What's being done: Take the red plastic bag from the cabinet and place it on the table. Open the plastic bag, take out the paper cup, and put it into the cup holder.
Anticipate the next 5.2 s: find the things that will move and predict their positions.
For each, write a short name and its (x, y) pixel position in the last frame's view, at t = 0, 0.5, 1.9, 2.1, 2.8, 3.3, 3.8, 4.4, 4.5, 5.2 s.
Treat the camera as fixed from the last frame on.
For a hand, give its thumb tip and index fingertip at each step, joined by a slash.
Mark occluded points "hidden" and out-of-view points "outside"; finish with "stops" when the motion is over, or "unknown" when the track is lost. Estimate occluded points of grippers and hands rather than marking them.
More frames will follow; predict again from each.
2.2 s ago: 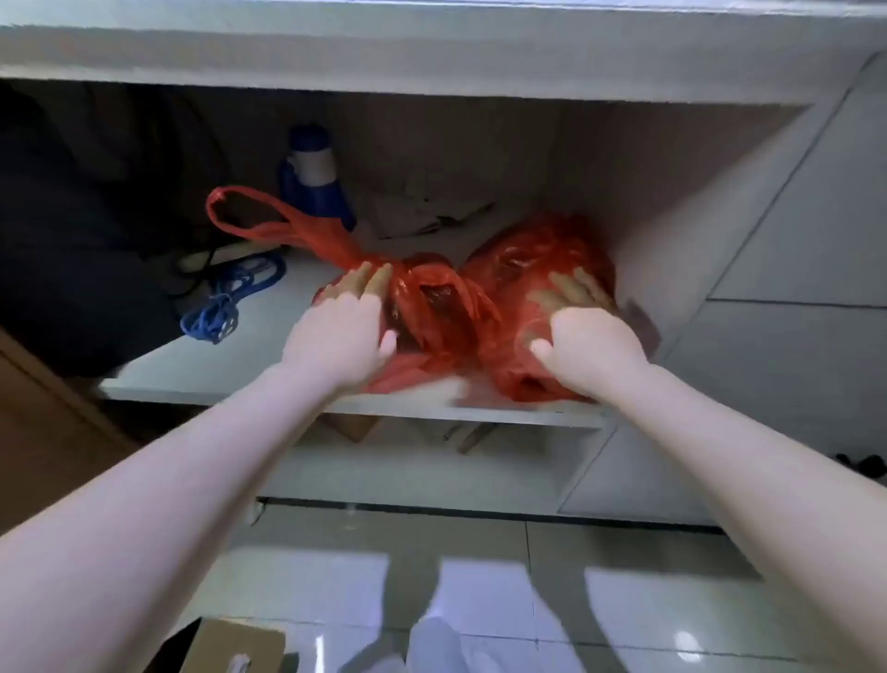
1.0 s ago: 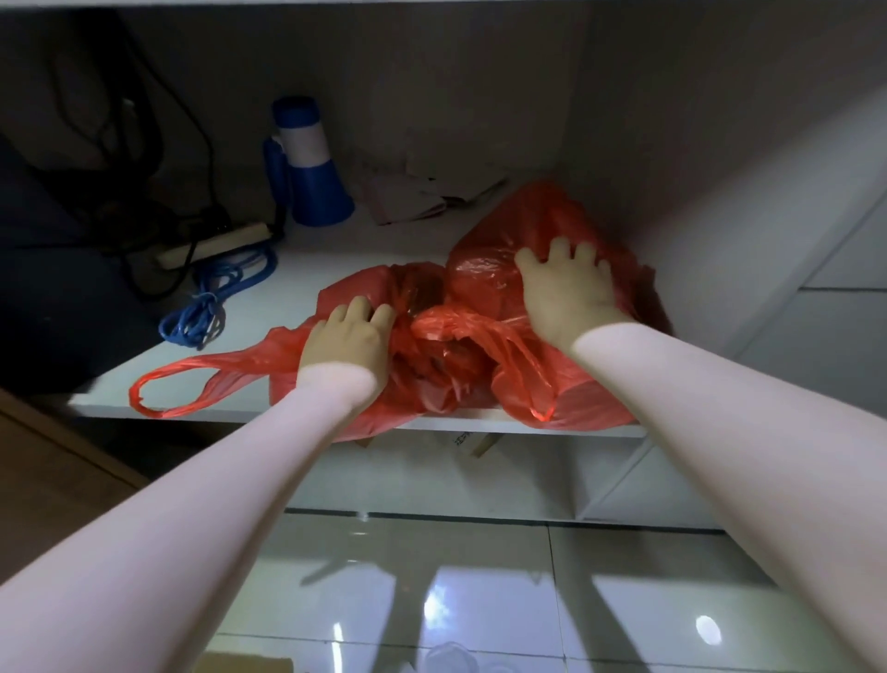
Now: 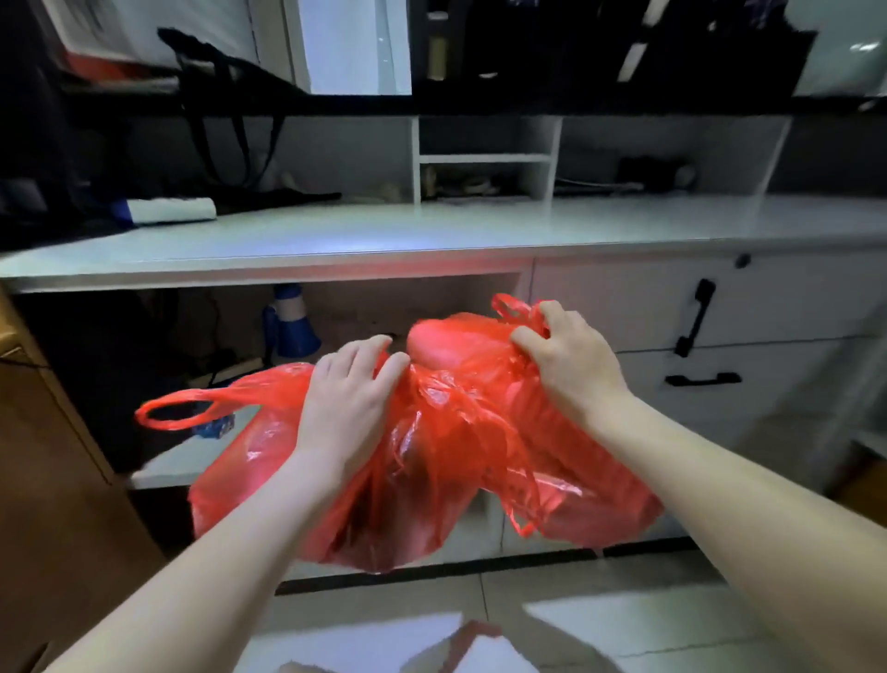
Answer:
red plastic bag of lids: (367, 465) (439, 218) (487, 117) (485, 128) (514, 135) (498, 149) (493, 166) (493, 160) (494, 159) (493, 145)
red plastic bag of cups: (541, 423) (720, 192) (616, 149) (621, 158) (635, 148) stops
left hand: (381, 387)/(391, 366) (460, 83)/(465, 49) (461, 70)/(466, 68) (470, 86)/(472, 87) (516, 114)/(511, 93) (485, 118)/(480, 98) (424, 167)/(431, 157) (459, 158)/(477, 148) (448, 165)/(470, 159) (501, 142)/(480, 151)
right hand: (526, 345)/(520, 335) (745, 3)/outside (644, 71)/(635, 67) (649, 86)/(642, 81) (554, 73)/(547, 73) (503, 136)/(503, 133) (534, 128)/(538, 128) (518, 137)/(496, 132) (538, 126)/(515, 124) (566, 128)/(560, 122)

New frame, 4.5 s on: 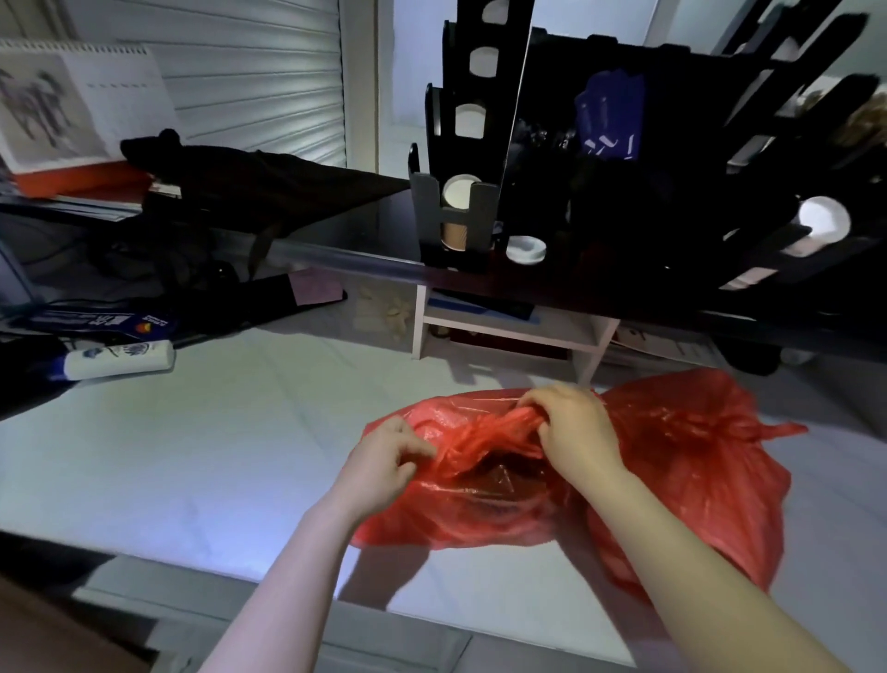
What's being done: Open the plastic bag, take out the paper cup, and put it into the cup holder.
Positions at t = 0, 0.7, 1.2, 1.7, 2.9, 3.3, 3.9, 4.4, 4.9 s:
red plastic bag of lids: (464, 472) (468, 466) (459, 464) (468, 462) (398, 465) (389, 465) (402, 470) (402, 470) (396, 446)
left hand: (399, 466)/(434, 457) (469, 481)/(435, 489) (435, 490)/(452, 435) (415, 464)/(419, 387) (369, 441)/(362, 361) (364, 401)/(374, 367) (364, 395)/(373, 373) (364, 408)/(377, 368) (446, 425)/(468, 376)
right hand: (547, 421)/(518, 403) (583, 455)/(571, 460) (494, 439)/(509, 439) (549, 469)/(562, 434) (459, 458)/(455, 382) (407, 419)/(400, 396) (477, 445)/(473, 388) (471, 445)/(472, 384) (521, 449)/(525, 396)

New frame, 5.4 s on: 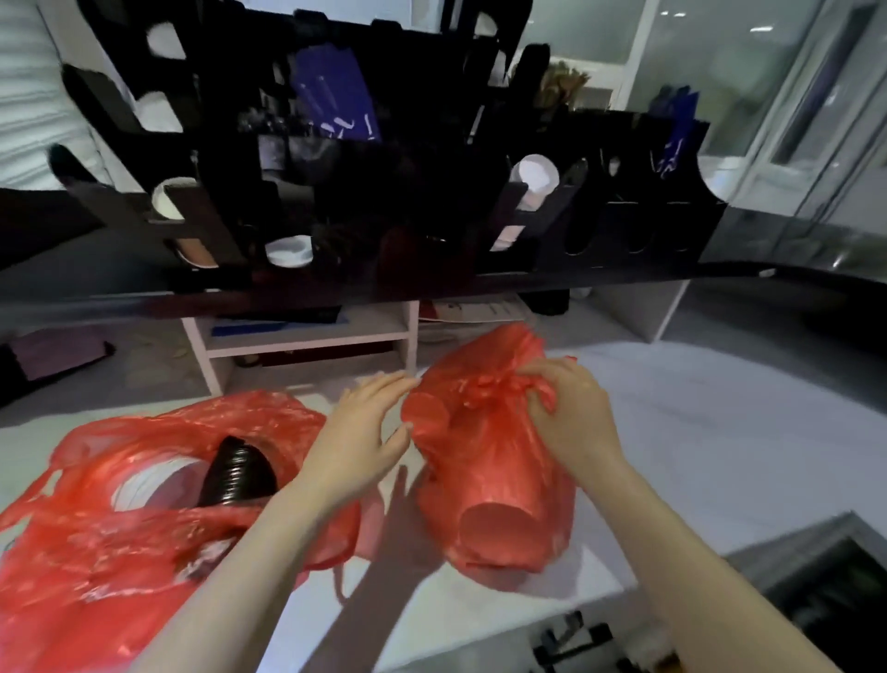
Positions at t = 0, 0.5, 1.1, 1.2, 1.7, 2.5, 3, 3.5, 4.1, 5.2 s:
red plastic bag of cups: (492, 451) (487, 464) (490, 466) (490, 466) (511, 468) (507, 466) (502, 466) (494, 465) (506, 454) (522, 438)
left hand: (409, 419)/(419, 371) (483, 388)/(481, 368) (501, 383)/(511, 362) (507, 386)/(514, 372) (540, 389)/(533, 381) (523, 390)/(523, 390) (516, 389)/(511, 392) (502, 385)/(511, 392) (476, 404)/(470, 443) (420, 421)/(424, 418)
right hand: (534, 398)/(514, 375) (521, 381)/(513, 368) (525, 375)/(517, 367) (525, 377)/(516, 369) (547, 389)/(539, 375) (545, 382)/(555, 384) (541, 390)/(561, 394) (573, 417)/(555, 386) (582, 407)/(597, 396) (671, 454)/(657, 444)

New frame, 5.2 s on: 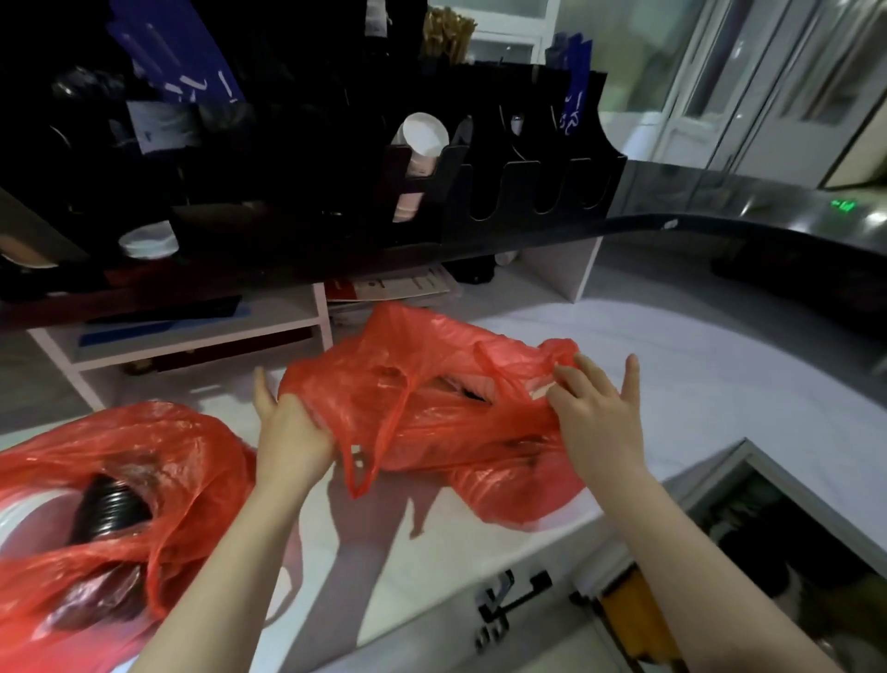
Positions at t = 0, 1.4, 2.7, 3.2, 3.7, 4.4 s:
red plastic bag of cups: (443, 413) (489, 386) (517, 363) (511, 358) (508, 370) (528, 374)
stack of white paper cups: hidden (496, 343) (509, 308) (512, 300) (492, 314) (517, 311)
left hand: (324, 413)/(330, 409) (411, 444)/(381, 392) (481, 343)/(468, 298) (485, 326)/(448, 283) (458, 329)/(444, 311) (483, 349)/(458, 323)
right hand: (576, 412)/(562, 405) (599, 388)/(588, 331) (566, 312)/(552, 271) (573, 303)/(569, 257) (603, 319)/(577, 297) (587, 294)/(572, 271)

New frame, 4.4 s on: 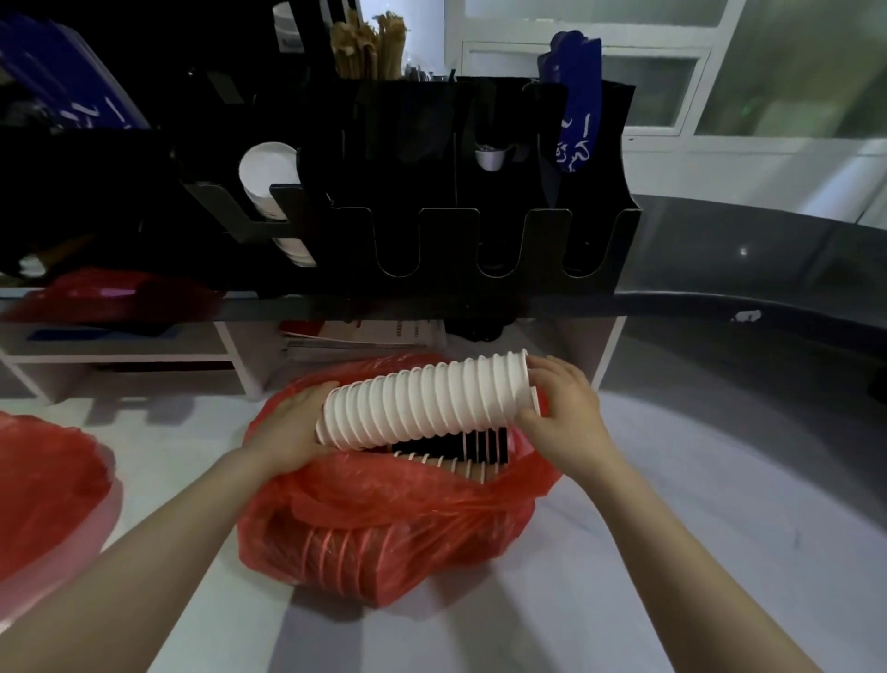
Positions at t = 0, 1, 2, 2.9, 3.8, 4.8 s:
red plastic bag of cups: (388, 500) (378, 528) stops
stack of white paper cups: (413, 404) (439, 433) (85, 325) outside outside outside
left hand: (361, 442)/(354, 398) (298, 476)/(291, 405) outside outside outside outside
right hand: (515, 406)/(511, 366) (581, 427)/(586, 418) (491, 347)/(515, 302) outside (335, 27)/(322, 69) (362, 70)/(356, 101)

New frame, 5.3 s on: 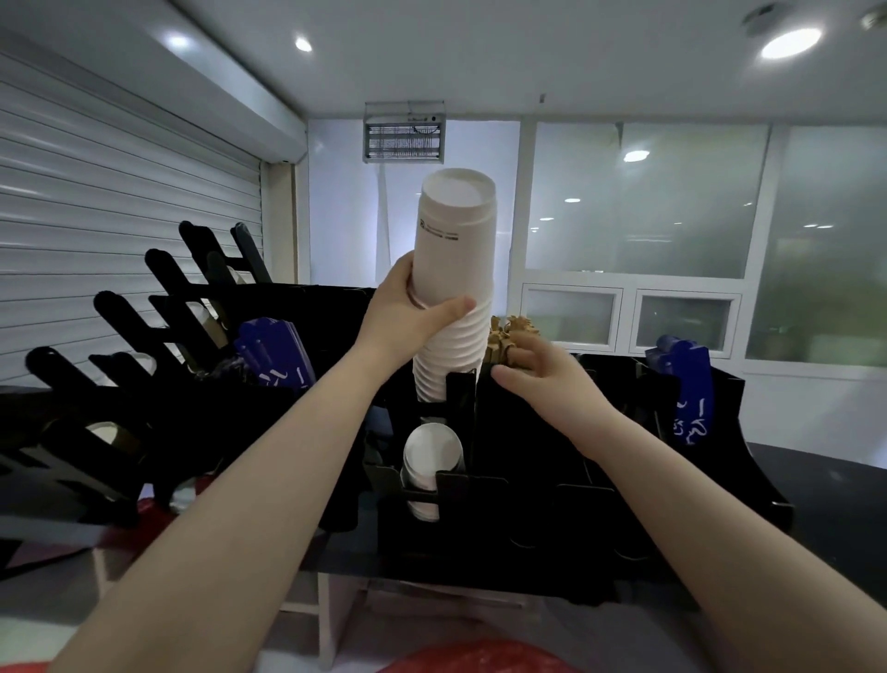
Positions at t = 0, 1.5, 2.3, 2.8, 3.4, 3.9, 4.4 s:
red plastic bag of cups: (478, 659) (478, 659) outside outside outside outside outside
stack of white paper cups: (452, 284) (441, 392) stops
left hand: (473, 302)/(439, 259) (415, 560)/(405, 462) outside outside outside outside outside
right hand: (492, 367)/(499, 332) (499, 544)/(518, 463) outside outside outside outside outside

